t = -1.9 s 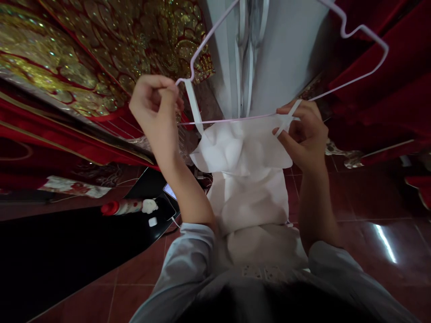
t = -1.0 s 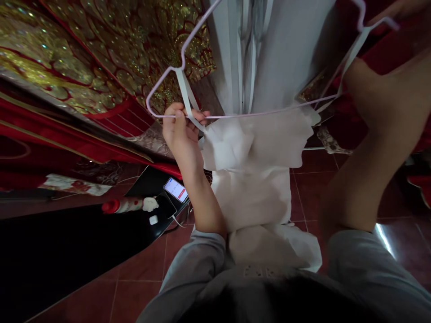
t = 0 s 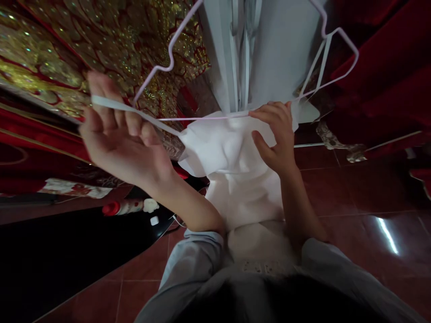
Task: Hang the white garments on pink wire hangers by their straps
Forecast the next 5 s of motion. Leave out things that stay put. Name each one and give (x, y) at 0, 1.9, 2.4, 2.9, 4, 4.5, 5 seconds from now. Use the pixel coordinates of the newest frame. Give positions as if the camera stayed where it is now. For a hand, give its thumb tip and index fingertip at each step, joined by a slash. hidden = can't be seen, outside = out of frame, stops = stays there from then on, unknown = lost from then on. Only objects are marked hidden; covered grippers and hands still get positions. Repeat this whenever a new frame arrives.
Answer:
pink wire hanger: (242, 115) (251, 108) (253, 109) (256, 109) (249, 106) (252, 110) (251, 109)
white strappy garment: (244, 179) (251, 175) (249, 180) (246, 179) (247, 177) (253, 176) (247, 178)
left hand: (87, 109)/(98, 80) (182, 105)/(196, 118) (188, 120)/(183, 110) (152, 100)/(147, 80) (161, 103)/(174, 111) (166, 103)/(175, 116) (175, 108)/(184, 118)

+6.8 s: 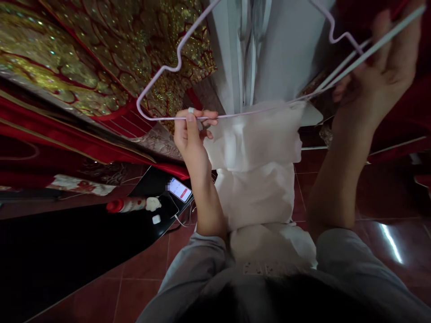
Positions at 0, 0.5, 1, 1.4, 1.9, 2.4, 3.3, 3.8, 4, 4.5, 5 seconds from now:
left hand: (189, 110)/(199, 117) (206, 117)/(214, 119) (170, 99)/(156, 86) (160, 95)/(158, 94) (164, 106)/(164, 104) (174, 107)/(170, 105) (146, 108)/(161, 104) (175, 109)/(189, 117) (176, 109)/(187, 117) (186, 110)/(197, 119) (156, 93)/(146, 84)

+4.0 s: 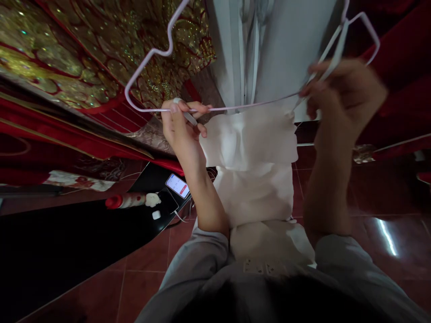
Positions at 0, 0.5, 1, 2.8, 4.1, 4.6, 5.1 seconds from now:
pink wire hanger: (253, 105) (261, 100) (261, 103) (267, 99) (253, 104) stops
left hand: (170, 102)/(183, 111) (181, 103)/(193, 113) (146, 83)/(134, 72) (179, 94)/(177, 100) (185, 98)/(199, 108) (180, 98)/(193, 109) (185, 100)/(198, 111)
right hand: (317, 80)/(312, 67) (280, 100)/(283, 75) (278, 112)/(281, 97) unknown

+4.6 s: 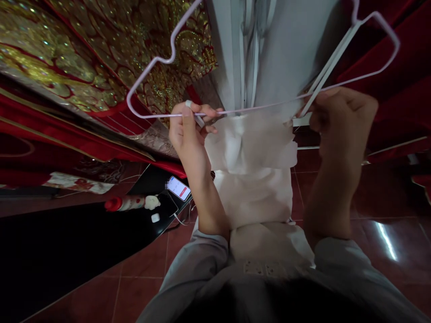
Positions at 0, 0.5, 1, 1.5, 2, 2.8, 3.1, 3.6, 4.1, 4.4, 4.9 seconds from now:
left hand: (186, 104)/(198, 114) (191, 106)/(202, 116) (195, 120)/(194, 113) (146, 110)/(135, 100) (182, 84)/(172, 73) (181, 106)/(187, 112) (180, 107)/(188, 114) (202, 119)/(209, 116) (125, 86)/(119, 72) (185, 116)/(197, 116) (191, 117)/(203, 121)
right hand: (315, 103)/(306, 109) (319, 57)/(334, 19) (274, 120)/(284, 92) (275, 124)/(284, 98) (271, 127)/(281, 100) (374, 80)/(387, 67) (343, 53)/(366, 23) (261, 137)/(260, 114) (263, 134)/(259, 115) (260, 135)/(255, 113) (302, 109)/(306, 107)

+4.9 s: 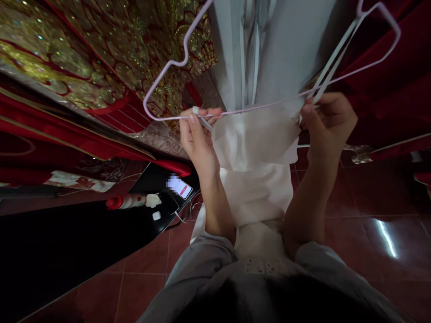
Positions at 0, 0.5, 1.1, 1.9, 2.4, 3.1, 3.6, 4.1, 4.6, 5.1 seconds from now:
pink wire hanger: (263, 106) (259, 106) (261, 106) (265, 105) (260, 109) (261, 110) (258, 105) (266, 105) (257, 108) (249, 109)
left hand: (191, 113)/(203, 117) (191, 113)/(204, 116) (191, 111)/(204, 116) (193, 112)/(207, 117) (160, 129)/(153, 118) (173, 89)/(171, 79) (181, 97)/(189, 100) (188, 100)/(191, 102) (202, 115)/(206, 116) (132, 94)/(121, 78)
right hand: (305, 104)/(309, 102) (336, 84)/(311, 102) (341, 76)/(356, 20) unknown

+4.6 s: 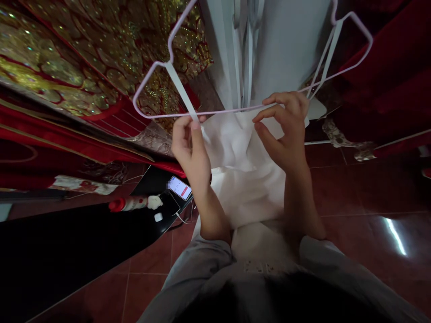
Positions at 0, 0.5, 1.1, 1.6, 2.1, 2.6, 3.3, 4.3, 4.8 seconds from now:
pink wire hanger: (251, 109) (243, 110) (248, 106) (249, 109) (253, 107) (246, 108) (260, 106) stops
left hand: (194, 118)/(199, 118) (123, 101)/(112, 85) (188, 110)/(195, 114) (188, 110)/(192, 114) (191, 110)/(195, 115) (158, 134)/(152, 125) (162, 89)/(140, 75) (181, 104)/(193, 113) (185, 104)/(195, 113)
right hand: (255, 125)/(253, 125) (250, 128)/(248, 129) (317, 104)/(330, 88) (318, 75)/(307, 86) unknown

